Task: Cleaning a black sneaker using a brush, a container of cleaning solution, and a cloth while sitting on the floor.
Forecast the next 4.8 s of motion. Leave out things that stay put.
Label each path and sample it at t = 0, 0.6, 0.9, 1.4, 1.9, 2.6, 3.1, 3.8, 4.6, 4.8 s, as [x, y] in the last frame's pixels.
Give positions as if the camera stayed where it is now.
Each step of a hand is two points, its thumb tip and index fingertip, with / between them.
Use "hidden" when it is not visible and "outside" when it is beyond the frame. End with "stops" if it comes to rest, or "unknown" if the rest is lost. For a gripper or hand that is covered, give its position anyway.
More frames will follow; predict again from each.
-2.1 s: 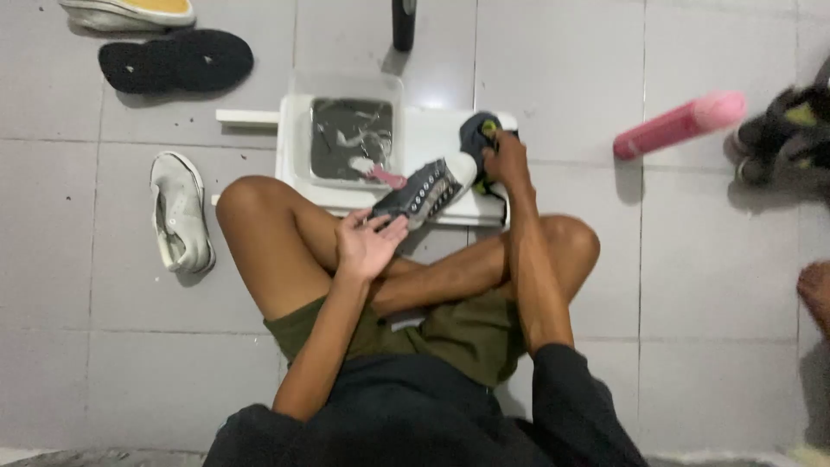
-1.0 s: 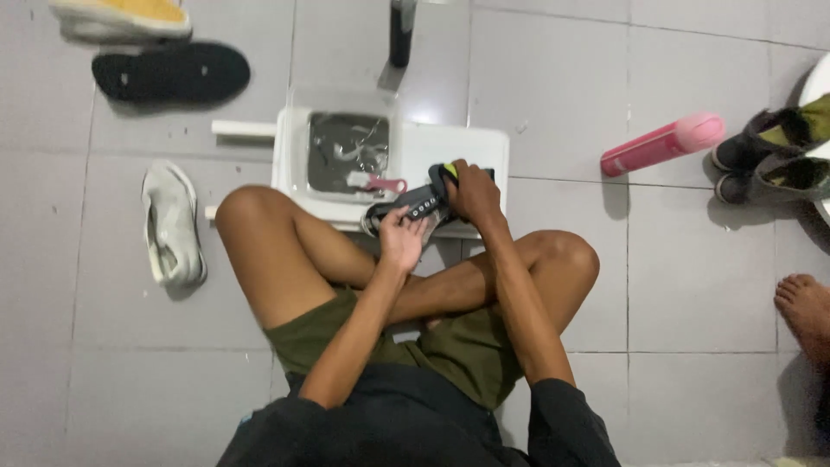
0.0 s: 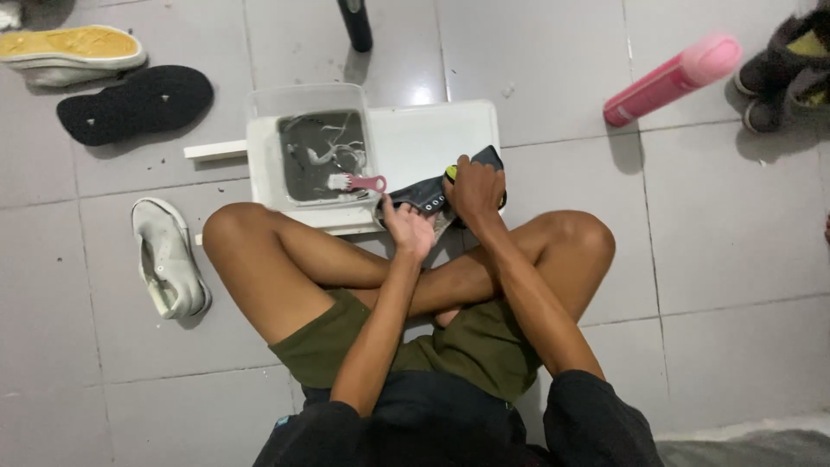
black canvas sneaker with white toe cap: [428, 202] [430, 202] [421, 203] [426, 205] [438, 204] [424, 215] [426, 208] [447, 188] [435, 183] [432, 182]
gray and lime-green cloth: [477, 171] [466, 181] [449, 183] [456, 187] [428, 223] [452, 208] [466, 208] [546, 140] [455, 146] [455, 144]
left hand: [380, 193]/[413, 192] [371, 198]/[412, 192] [381, 195]/[418, 191] [380, 201]/[411, 199] [387, 195]/[418, 188] [382, 196]/[418, 199] [375, 195]/[414, 201] [455, 171]/[437, 173] [433, 143]/[431, 155] [409, 149]/[417, 134]
right hand: [444, 180]/[463, 170] [470, 170]/[479, 158] [420, 176]/[438, 167] [444, 184]/[452, 176] [401, 196]/[399, 198] [425, 185]/[429, 177] [458, 195]/[460, 184] [580, 97]/[562, 101] [449, 129]/[465, 113] [451, 138]/[462, 124]

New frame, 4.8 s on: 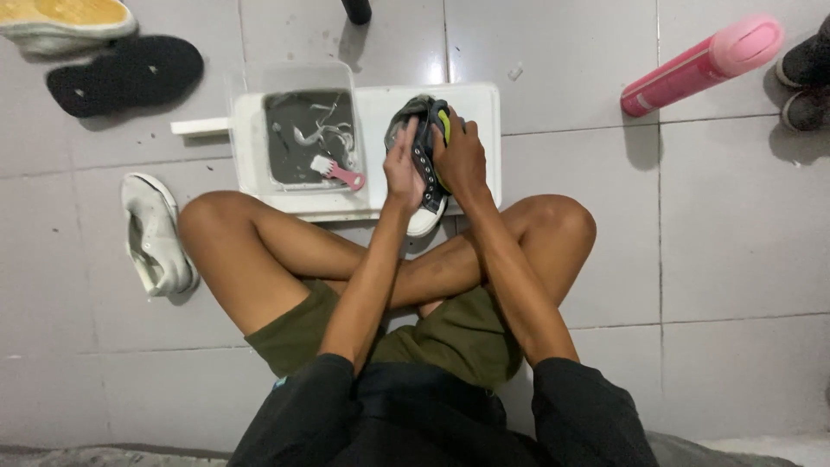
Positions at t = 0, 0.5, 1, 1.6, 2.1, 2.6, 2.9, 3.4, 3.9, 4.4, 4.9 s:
black canvas sneaker with white toe cap: [421, 171] [415, 164] [418, 165] [419, 164] [414, 159] [423, 160] [416, 163] [417, 161] [419, 158] [408, 167] [401, 158]
gray and lime-green cloth: [442, 132] [449, 181] [444, 149] [440, 135] [446, 154] [442, 198] [451, 124] [451, 141] [441, 196] [441, 158] [440, 173]
left hand: [397, 135]/[407, 119] [369, 126]/[423, 116] [371, 125]/[416, 117] [373, 129]/[417, 122] [373, 120]/[418, 112] [383, 123]/[428, 121] [388, 118]/[431, 117] [383, 118]/[427, 117] [382, 117]/[429, 119] [379, 120]/[430, 125] [373, 110]/[422, 117]
right hand: [437, 126]/[451, 110] [438, 183]/[434, 167] [429, 150]/[437, 129] [429, 129]/[443, 113] [443, 156]/[443, 136] [439, 201]/[425, 182] [455, 129]/[454, 99] [457, 143]/[453, 131] [450, 199]/[430, 185] [443, 163]/[436, 143] [445, 175]/[427, 156]

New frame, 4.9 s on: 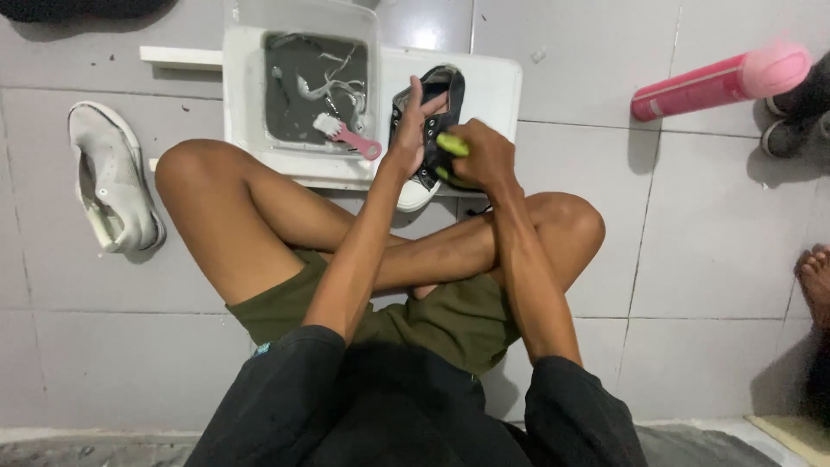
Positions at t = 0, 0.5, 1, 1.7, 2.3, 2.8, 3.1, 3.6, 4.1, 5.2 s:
black canvas sneaker with white toe cap: [427, 135] [429, 149] [437, 155] [440, 164] [435, 157] [443, 153] [450, 137] [448, 139] [440, 152] [456, 144]
gray and lime-green cloth: [458, 156] [523, 105] [539, 122] [453, 98] [452, 131] [444, 142] [434, 180] [478, 127] [451, 133] [519, 128]
left hand: [411, 78]/[452, 93] [448, 144]/[435, 133] [434, 144]/[434, 122] [437, 125]/[458, 70] [458, 158]/[452, 135] [464, 163]/[430, 168] [448, 181]/[426, 199] [522, 155]/[487, 81] [475, 144]/[446, 136] [485, 142]/[505, 100]
right hand: [463, 159]/[447, 136] [539, 75]/[556, 71] [601, 93]/[564, 70] [466, 162]/[464, 145] [470, 148]/[472, 140] [471, 138]/[475, 132] [476, 132]/[481, 127] [481, 139]/[482, 122] [474, 126]/[477, 124] [505, 142]/[522, 79]

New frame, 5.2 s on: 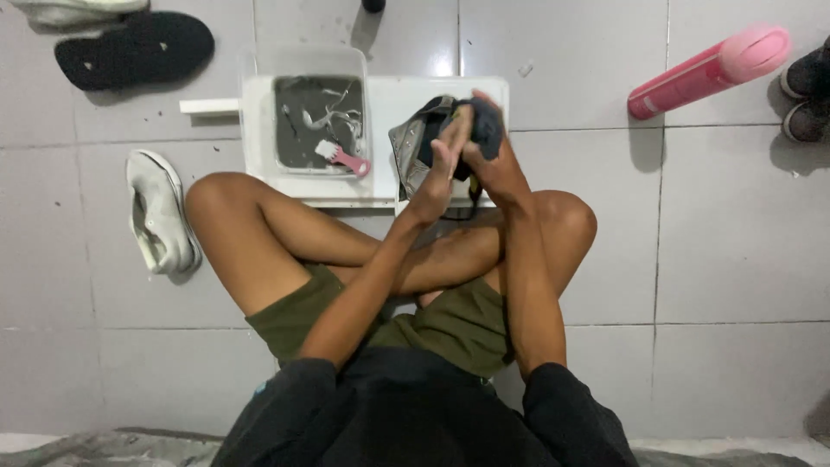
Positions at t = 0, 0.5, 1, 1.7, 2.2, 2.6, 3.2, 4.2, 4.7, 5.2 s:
gray and lime-green cloth: [477, 130] [460, 131] [459, 139] [450, 187] [441, 182] [482, 166] [485, 159] [460, 122] [454, 119] [454, 119]
small pink brush: [342, 157] [342, 157] [342, 157] [342, 157] [342, 157] [342, 157] [342, 157] [342, 157] [342, 157] [325, 130]
left hand: [441, 144]/[465, 106] [422, 142]/[430, 140] [422, 138]/[428, 142] [421, 130]/[414, 138] [419, 135]/[427, 139] [451, 157]/[439, 151] [450, 143]/[439, 156] [442, 160]/[428, 158] [421, 187]/[419, 180] [399, 192]/[403, 206]
right hand: [462, 143]/[479, 87] [443, 126]/[455, 105] [445, 139]/[451, 130] [431, 193]/[438, 176] [428, 190]/[431, 175] [465, 160]/[470, 147] [473, 149]/[480, 139] [455, 121]/[470, 93] [346, 148]/[341, 136] [340, 142]/[351, 142]

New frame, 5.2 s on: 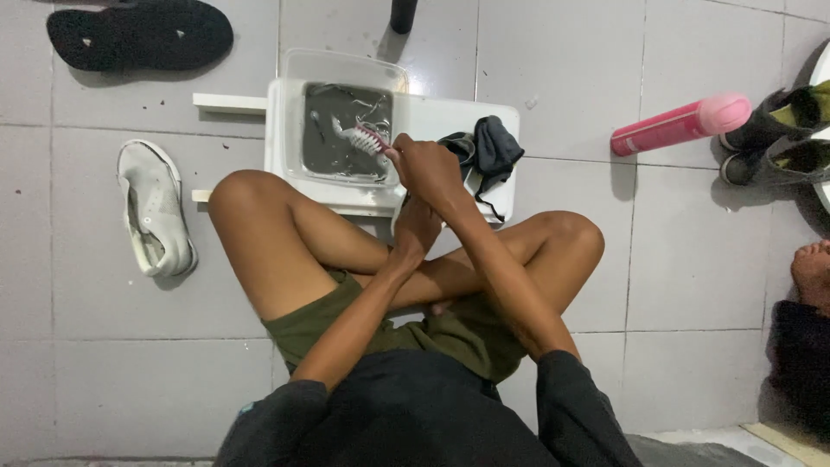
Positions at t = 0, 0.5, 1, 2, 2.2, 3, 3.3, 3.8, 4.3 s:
black canvas sneaker with white toe cap: [451, 161] [439, 192] [435, 187] [434, 185] [430, 182] [431, 186] [433, 184] stops
small pink brush: [371, 140] [455, 160] [479, 172] [473, 170] [462, 190] [439, 186] [442, 183] [438, 188] [441, 192]
left hand: [435, 204]/[437, 218] [441, 203]/[441, 180] [437, 164]/[444, 170] [437, 160]/[443, 169] [434, 159]/[441, 170] [429, 158]/[441, 167] [424, 158]/[440, 171] [426, 164]/[434, 178] [432, 150]/[431, 163]
right hand: [394, 153]/[400, 154] [467, 170]/[473, 166] [483, 177]/[498, 187] [493, 170]/[508, 185] [486, 180]/[498, 188] [448, 188]/[457, 187] [435, 181]/[453, 191] [439, 187]/[454, 203] [437, 190]/[458, 204]

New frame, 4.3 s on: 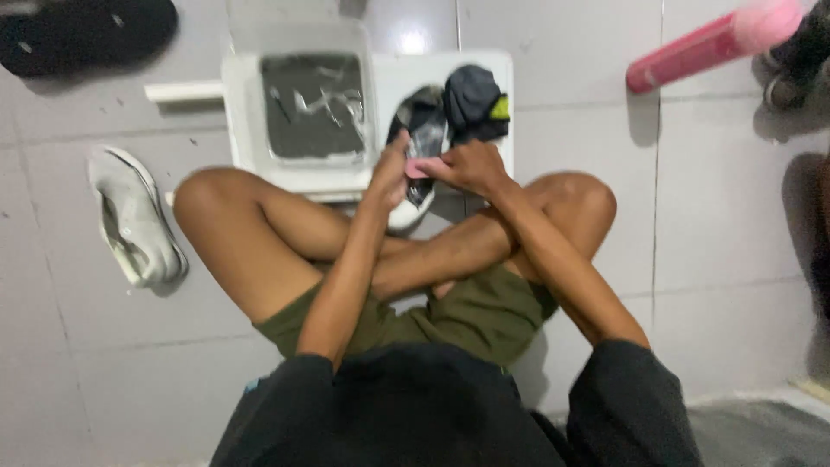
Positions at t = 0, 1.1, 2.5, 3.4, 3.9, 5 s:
black canvas sneaker with white toe cap: [420, 153] [415, 157] [419, 154] [416, 160] [406, 175] [409, 178]
small pink brush: [425, 167] [435, 131] [421, 166] [433, 145] [366, 119] [395, 168]
left hand: [411, 120]/[415, 133] [408, 127]/[414, 140] [405, 127]/[421, 140] [402, 127]/[424, 137] [431, 155]/[421, 143] [412, 149]/[422, 145]
right hand: [420, 166]/[448, 177] [435, 133]/[455, 156] [425, 160]/[447, 178] [438, 139]/[458, 165] [369, 113]/[389, 102] [394, 164]/[412, 154]

